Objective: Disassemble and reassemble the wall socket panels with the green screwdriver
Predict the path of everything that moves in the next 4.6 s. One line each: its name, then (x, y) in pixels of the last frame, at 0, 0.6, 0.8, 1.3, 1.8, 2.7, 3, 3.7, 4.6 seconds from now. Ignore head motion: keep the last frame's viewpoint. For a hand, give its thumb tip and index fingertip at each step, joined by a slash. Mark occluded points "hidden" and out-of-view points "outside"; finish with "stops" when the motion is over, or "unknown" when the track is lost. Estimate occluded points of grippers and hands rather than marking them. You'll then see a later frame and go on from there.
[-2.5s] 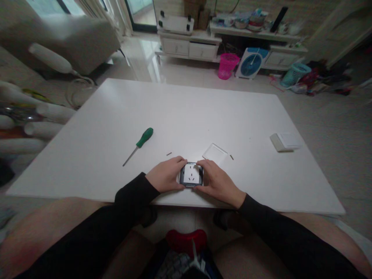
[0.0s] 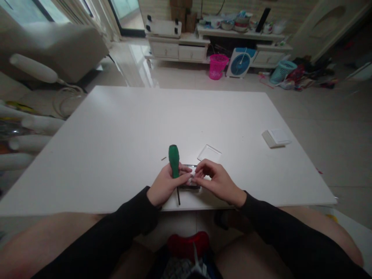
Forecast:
green-handled screwdriver: (176, 170) (176, 173) (174, 167) (152, 155) (154, 155) stops
left hand: (194, 175)/(184, 172) (197, 179)/(186, 177) (187, 171)/(182, 169) (170, 156)/(158, 152) (173, 159)/(159, 154) (176, 157)/(162, 150) (177, 159)/(163, 151) (177, 161)/(165, 152) (178, 162)/(165, 153)
right hand: (190, 180)/(196, 175) (190, 186)/(194, 180) (193, 177)/(194, 171) (195, 176)/(196, 173) (194, 178)/(194, 178) (195, 176)/(196, 176) (198, 173)/(198, 174) (198, 174)/(199, 172) (193, 192)/(193, 167)

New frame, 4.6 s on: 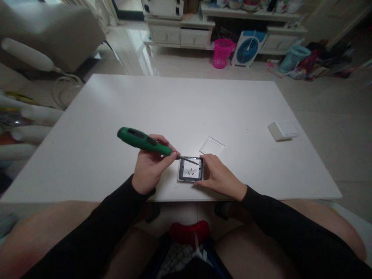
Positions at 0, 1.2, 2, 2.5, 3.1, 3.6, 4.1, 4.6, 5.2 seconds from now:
green-handled screwdriver: (156, 146) (160, 148) (172, 152) (175, 150) (180, 148) (187, 153) (187, 154) (188, 157) (184, 153)
left hand: (179, 154)/(166, 144) (182, 156)/(173, 149) (186, 159)/(185, 156) (187, 158)/(186, 157) (190, 159)/(191, 157) (191, 162)/(193, 161) (190, 163)/(193, 161) (200, 163)/(196, 162) (192, 163)/(190, 144)

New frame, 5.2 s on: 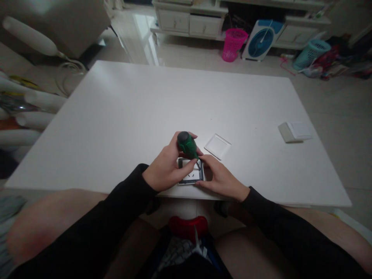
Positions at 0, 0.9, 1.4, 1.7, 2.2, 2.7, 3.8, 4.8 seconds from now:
green-handled screwdriver: (190, 150) (193, 155) (195, 160) (199, 160) (197, 160) (194, 157) (208, 163) (195, 160)
left hand: (198, 162)/(198, 141) (204, 167)/(201, 148) (206, 170)/(207, 155) (207, 169)/(208, 151) (208, 172)/(205, 155) (204, 167)/(202, 153) (201, 168)/(212, 151) (203, 168)/(206, 152)

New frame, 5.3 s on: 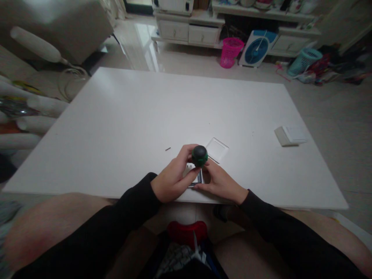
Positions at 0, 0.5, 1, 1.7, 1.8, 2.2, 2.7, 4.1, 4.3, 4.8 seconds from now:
left hand: (199, 169)/(203, 151) (202, 169)/(204, 153) (205, 171)/(205, 164) (208, 171)/(203, 164) (205, 170)/(203, 161) (201, 173)/(206, 152) (200, 170)/(205, 148) (194, 167)/(206, 159) (201, 169)/(202, 149) (207, 173)/(200, 151)

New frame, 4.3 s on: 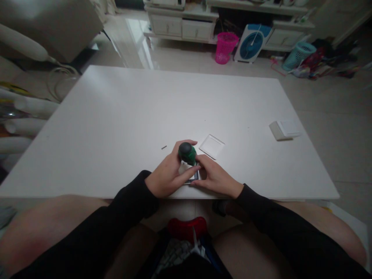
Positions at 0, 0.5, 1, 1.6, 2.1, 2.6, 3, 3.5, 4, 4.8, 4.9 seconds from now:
green-handled screwdriver: (189, 156) (194, 161) (194, 156) (192, 158) (183, 146) (166, 140) (159, 137) (165, 142) (173, 160) (155, 134) (156, 134)
wall socket with dark frame: (188, 171) (188, 171) (188, 171) (187, 172) (186, 171) (187, 167) (191, 159) stops
small metal screw: (164, 147) (164, 147) (164, 147) (164, 147) (164, 147) (164, 147) (168, 152) (175, 160) (183, 170) (194, 158) (195, 157)
left hand: (196, 166)/(197, 146) (203, 169)/(195, 149) (194, 166)/(201, 157) (191, 166)/(201, 149) (187, 158)/(188, 133) unknown
right hand: (191, 184)/(189, 161) (191, 184)/(189, 164) (190, 184)/(188, 160) (190, 184)/(189, 161) (191, 184)/(189, 159) (193, 180)/(192, 155) (196, 172)/(196, 147) (199, 162)/(198, 152) (191, 171)/(186, 171) (195, 158)/(199, 159) (196, 159)/(200, 159)

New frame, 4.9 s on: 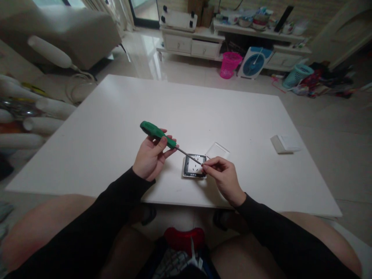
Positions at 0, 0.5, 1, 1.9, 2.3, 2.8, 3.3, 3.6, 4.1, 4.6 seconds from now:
green-handled screwdriver: (167, 141) (165, 140) (168, 142) (168, 141) (160, 136) (158, 137) (159, 138) (162, 139) (168, 142) (170, 142)
small metal screw: (203, 164) (203, 165) (203, 166) (200, 168) (184, 160) (185, 161) (184, 161) (186, 162) stops
left hand: (170, 135)/(164, 133) (167, 134)/(161, 131) (170, 137)/(164, 133) (173, 141)/(166, 132) (168, 141)/(155, 124) (167, 142)/(154, 126) (168, 142)/(155, 126) (171, 143)/(159, 128) (177, 148)/(165, 132) (180, 150)/(168, 133)
right hand: (202, 167)/(205, 167) (203, 166)/(206, 166) (201, 167)/(204, 167) (197, 172)/(202, 167) (195, 178)/(198, 158) (195, 177)/(194, 154) (195, 178)/(191, 154) stops

